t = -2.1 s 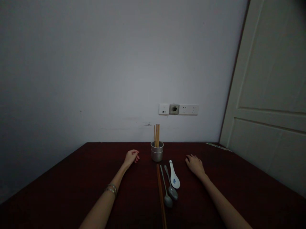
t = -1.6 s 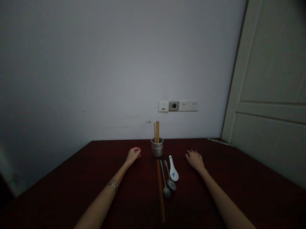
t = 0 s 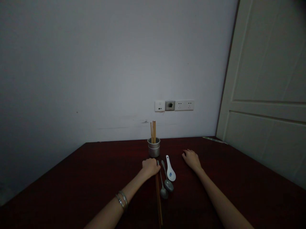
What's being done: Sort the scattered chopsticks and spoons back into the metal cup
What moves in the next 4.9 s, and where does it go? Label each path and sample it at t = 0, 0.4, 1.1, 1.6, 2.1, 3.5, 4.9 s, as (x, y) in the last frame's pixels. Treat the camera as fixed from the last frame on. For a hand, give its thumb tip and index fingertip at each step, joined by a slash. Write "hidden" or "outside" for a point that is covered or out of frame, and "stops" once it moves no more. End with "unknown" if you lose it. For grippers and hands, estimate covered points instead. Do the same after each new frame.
reddish-brown wooden chopsticks: (158, 191) (158, 191) (150, 171) (149, 164) (154, 157) (159, 164) (160, 165)
left hand: (158, 166)/(155, 166) (157, 166)/(155, 166) (153, 144)/(151, 147) (150, 139)/(148, 142) (155, 138)/(152, 140) (162, 140)/(162, 141) (163, 140)/(164, 140)
right hand: (184, 154)/(184, 152) (184, 154)/(184, 152) (184, 149)/(183, 147) (149, 154)/(146, 150) (152, 148)/(148, 149) (158, 154)/(155, 157) (160, 157)/(154, 158)

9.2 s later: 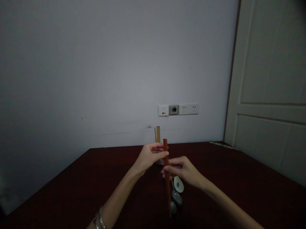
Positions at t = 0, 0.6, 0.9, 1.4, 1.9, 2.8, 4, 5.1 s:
reddish-brown wooden chopsticks: (167, 179) (167, 178) (167, 179) (167, 177) (158, 148) (152, 131) (155, 141) (154, 141)
left hand: (170, 154)/(168, 150) (169, 153)/(168, 152) (169, 153)/(168, 153) (169, 152)/(168, 152) (159, 128)/(159, 129) (152, 118)/(151, 119) (155, 132)/(156, 133) (154, 134)/(154, 134)
right hand: (166, 167)/(161, 170) (166, 168)/(160, 169) (165, 168)/(160, 169) (166, 169)/(161, 167) (187, 154)/(185, 153) (190, 160)/(189, 159) stops

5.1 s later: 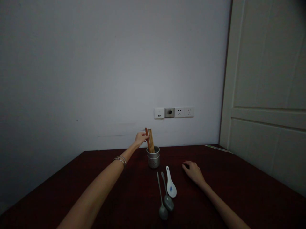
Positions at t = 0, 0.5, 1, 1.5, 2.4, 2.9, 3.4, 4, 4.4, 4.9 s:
long round-bowled metal spoon: (161, 198) (161, 198) (161, 198) (161, 198) (161, 198) (161, 198) (160, 197) (160, 198) (160, 197) (157, 183)
left hand: (149, 137)/(149, 137) (148, 137)/(148, 138) (148, 138)/(148, 138) (150, 138)/(149, 139) (144, 147)/(145, 151) (157, 181)/(160, 180) (157, 189)/(160, 187) (158, 192)/(162, 191) (158, 192)/(161, 192) (155, 180)/(159, 179)

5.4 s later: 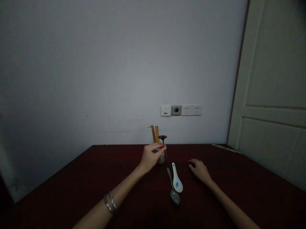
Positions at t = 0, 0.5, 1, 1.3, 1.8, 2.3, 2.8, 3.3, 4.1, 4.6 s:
long round-bowled metal spoon: (164, 146) (163, 147) (165, 152) (166, 153) (169, 159) (168, 157) (166, 129) (161, 136) (161, 145) (161, 145)
left hand: (165, 149)/(166, 148) (165, 151)/(165, 150) (167, 154)/(167, 153) (169, 157)/(169, 157) (171, 161)/(173, 163) (170, 161)/(170, 159) (157, 145)/(149, 139) (163, 148)/(156, 140) stops
right hand: (190, 164)/(189, 162) (190, 164)/(189, 162) (188, 157)/(186, 156) (172, 150)/(171, 149) (170, 153)/(169, 154) (168, 151)/(168, 153) (167, 124)/(167, 126) (161, 131)/(161, 132) (161, 142)/(161, 143) (161, 143)/(161, 144)

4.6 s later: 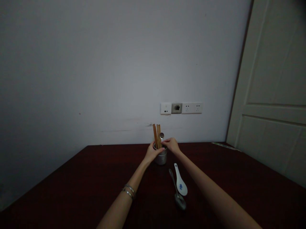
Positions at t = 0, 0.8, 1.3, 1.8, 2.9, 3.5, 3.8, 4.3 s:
oval-bowled metal spoon: (176, 191) (176, 191) (176, 191) (176, 191) (177, 190) (175, 191) (172, 176) (166, 153)
left hand: (164, 149)/(159, 141) (163, 148)/(158, 140) (160, 145)/(153, 138) (142, 132)/(142, 132) (173, 185)/(178, 184) (171, 188)/(173, 186) unknown
right hand: (162, 142)/(162, 143) (168, 141)/(168, 143) (189, 157)/(188, 158) (188, 159)/(187, 160) (188, 160)/(186, 160) (187, 159)/(186, 161) (187, 160)/(186, 161) (184, 155)/(183, 155)

